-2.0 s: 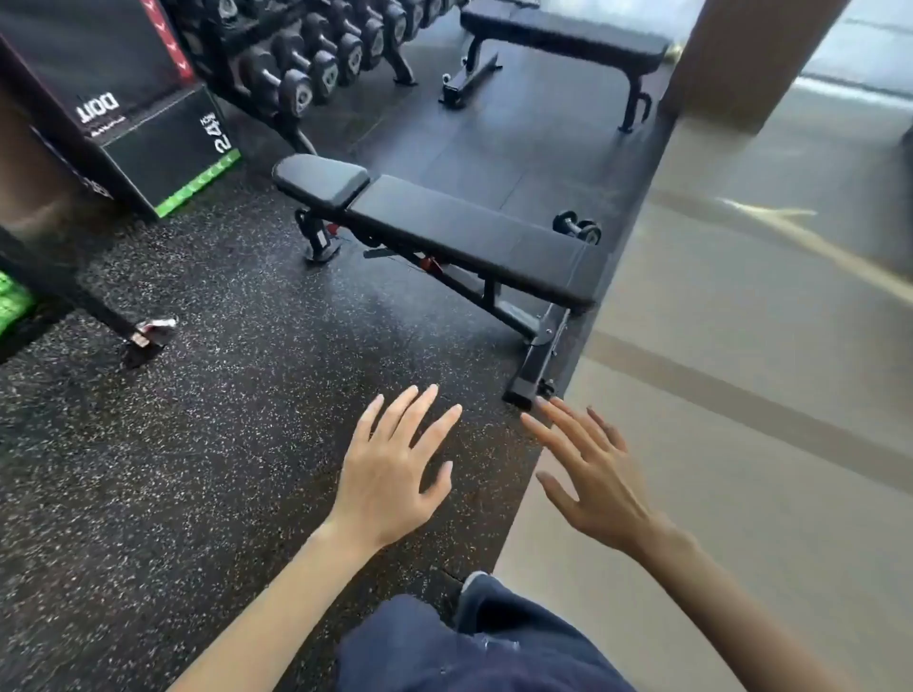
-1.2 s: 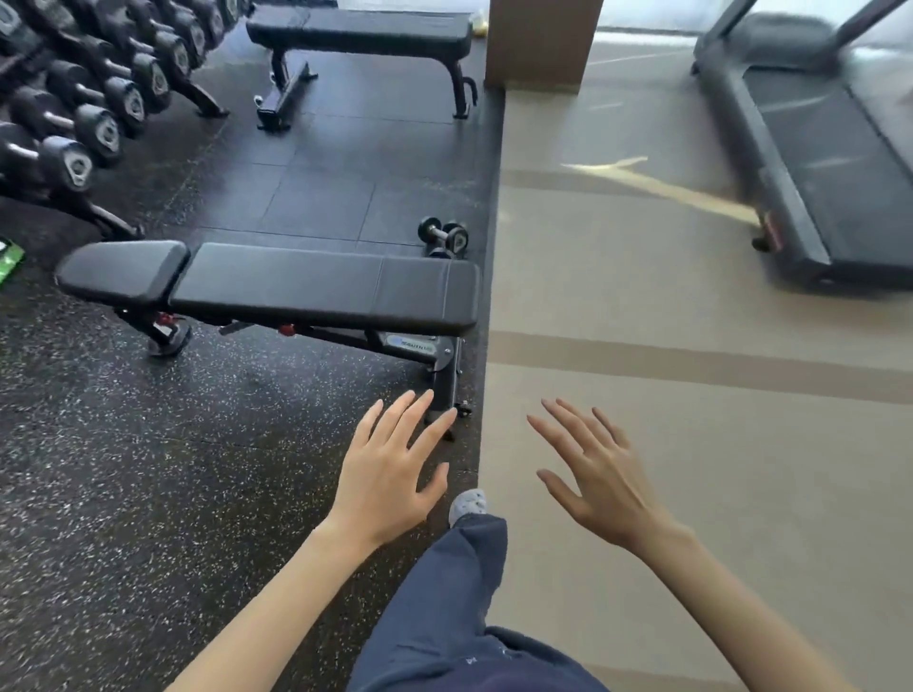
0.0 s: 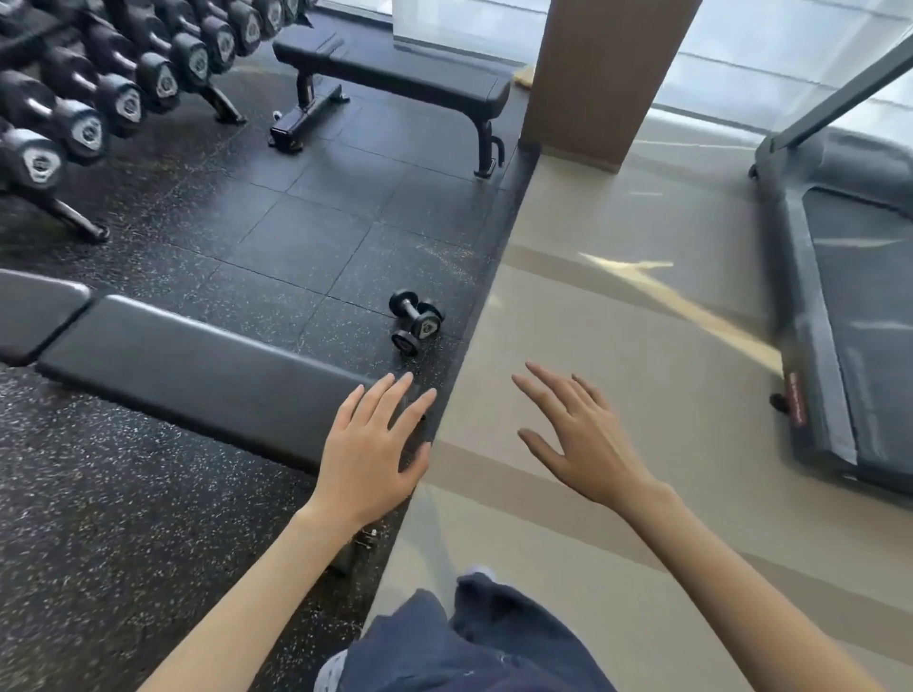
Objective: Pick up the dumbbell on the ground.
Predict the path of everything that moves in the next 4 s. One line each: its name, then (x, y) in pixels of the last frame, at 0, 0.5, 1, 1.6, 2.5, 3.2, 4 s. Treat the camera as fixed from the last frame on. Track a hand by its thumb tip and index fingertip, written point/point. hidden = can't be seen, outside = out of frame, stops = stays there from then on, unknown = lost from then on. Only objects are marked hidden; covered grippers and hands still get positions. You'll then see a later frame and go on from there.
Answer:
left hand: (421, 442)/(424, 393) (446, 351)/(443, 323) (404, 206)/(397, 189) (411, 154)/(401, 147) (399, 136)/(398, 135) (383, 232)/(386, 232) (381, 252)/(383, 248)
right hand: (524, 426)/(519, 378) (530, 328)/(521, 294) (469, 186)/(462, 163) (461, 126)/(451, 116) (436, 120)/(432, 121) (409, 249)/(414, 244) (405, 309)/(412, 307)

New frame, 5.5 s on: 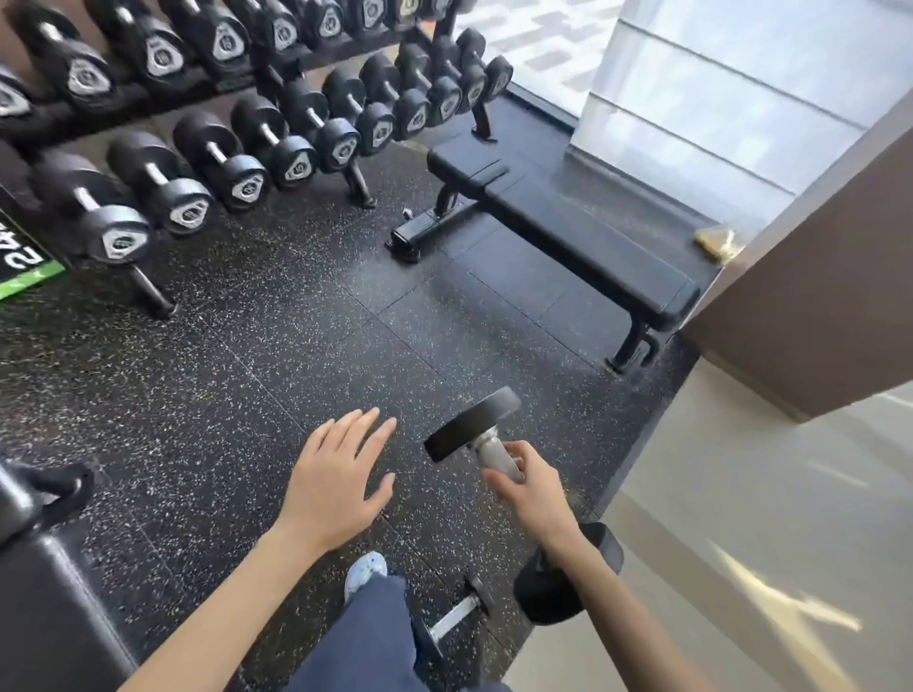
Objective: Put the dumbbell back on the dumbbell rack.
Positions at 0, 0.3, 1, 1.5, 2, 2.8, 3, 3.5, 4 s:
small black dumbbell with chrome handle: (519, 497) (479, 409) (556, 256) (637, 203) (703, 190) (815, 172) (850, 174) (861, 157) (827, 125)
left hand: (389, 475)/(383, 430) (345, 396)/(349, 359) (467, 249)/(460, 228) (565, 192)/(555, 178) (630, 172)/(624, 163) (748, 166)/(740, 157) (782, 170)/(768, 161) (792, 161)/(775, 152) (774, 132)/(754, 126)
right hand: (480, 470)/(492, 452) (454, 385)/(467, 371) (532, 243)/(540, 239) (612, 195)/(618, 191) (684, 182)/(691, 180) (791, 168)/(800, 161) (824, 166)/(827, 165) (834, 154)/(836, 150) (803, 122)/(799, 122)

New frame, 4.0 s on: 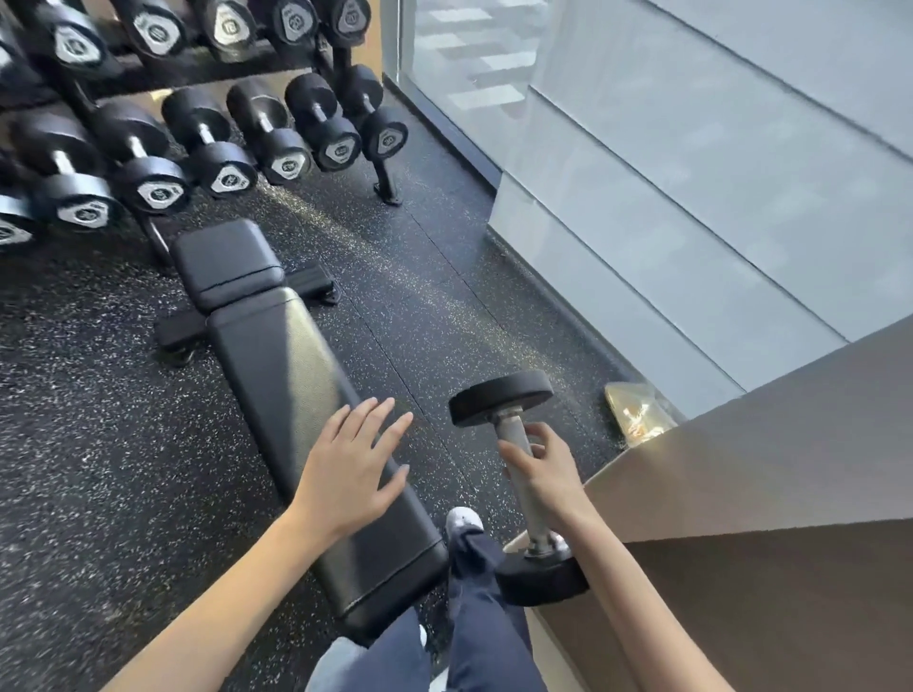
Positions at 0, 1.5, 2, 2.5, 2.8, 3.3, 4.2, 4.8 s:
small black dumbbell with chrome handle: (524, 481) (541, 259) (498, 175) (469, 74) (456, 27) outside outside outside
left hand: (401, 466)/(399, 422) (472, 255)/(457, 236) (435, 170)/(423, 159) (407, 65)/(396, 57) (403, 16)/(391, 9) outside outside outside
right hand: (497, 443)/(509, 430) (520, 230)/(525, 225) (480, 148)/(485, 147) (452, 48)/(458, 48) (439, 3)/(444, 5) outside outside outside

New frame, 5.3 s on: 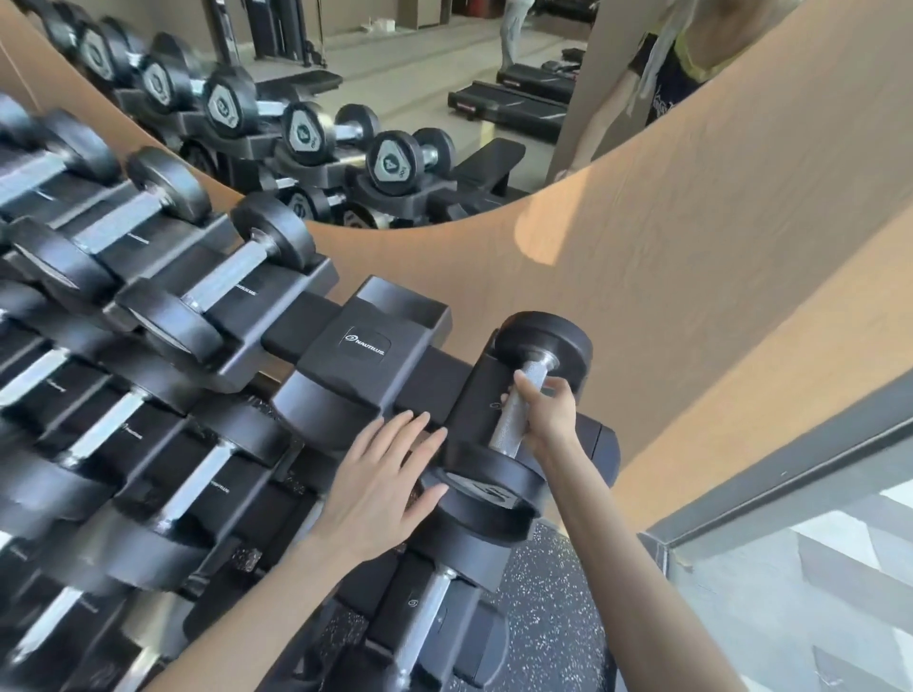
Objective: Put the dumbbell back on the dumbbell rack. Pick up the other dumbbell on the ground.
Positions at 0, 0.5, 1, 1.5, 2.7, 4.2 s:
left hand: (440, 478)/(432, 437) (404, 479)/(402, 431) outside/(224, 642) outside unknown
right hand: (516, 374)/(531, 380) (518, 419)/(552, 386) outside/(394, 665) outside unknown

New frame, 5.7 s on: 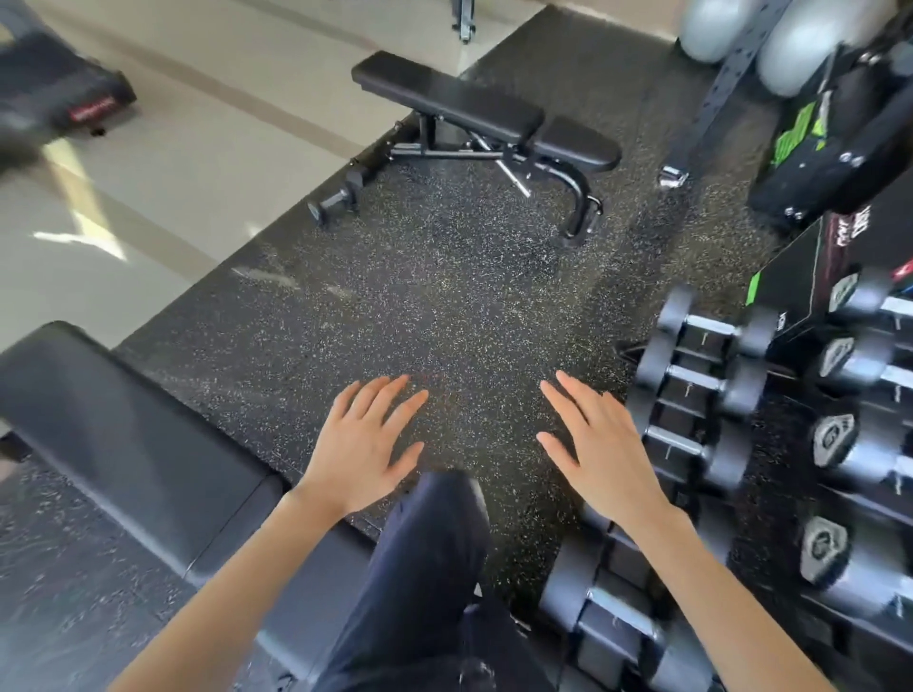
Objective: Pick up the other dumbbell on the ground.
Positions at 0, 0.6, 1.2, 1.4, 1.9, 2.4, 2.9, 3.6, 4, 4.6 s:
left hand: (417, 443)/(416, 399) (421, 299)/(421, 275) (345, 153)/(348, 142) (344, 154)/(345, 143) (344, 63)/(340, 56) (322, 66)/(318, 64) (242, 24)/(245, 22) (225, 10)/(232, 10) outside outside
right hand: (543, 430)/(548, 386) (502, 296)/(504, 269) (399, 143)/(403, 131) (399, 140)/(401, 128) (398, 66)/(398, 53) (369, 65)/(367, 53) (292, 26)/(297, 15) (274, 14)/(283, 9) outside outside

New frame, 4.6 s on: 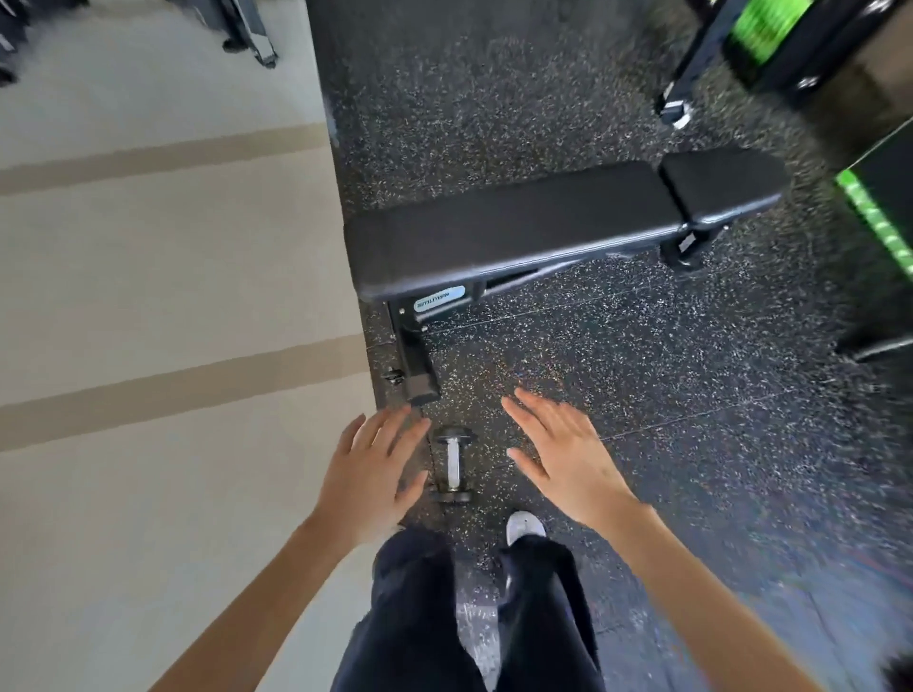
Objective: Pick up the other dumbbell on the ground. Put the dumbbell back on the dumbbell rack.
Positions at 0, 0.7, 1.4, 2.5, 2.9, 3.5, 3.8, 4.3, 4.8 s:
small black dumbbell with chrome handle: (454, 465) (454, 465) (451, 468) (653, 569) outside outside outside outside outside
left hand: (424, 454)/(417, 430) (428, 460)/(426, 439) (445, 433)/(445, 411) (541, 499)/(551, 445) (784, 631)/(811, 557) outside outside outside outside
right hand: (513, 445)/(511, 401) (461, 464)/(467, 441) (445, 458)/(455, 447) (639, 527)/(656, 515) outside outside outside outside outside

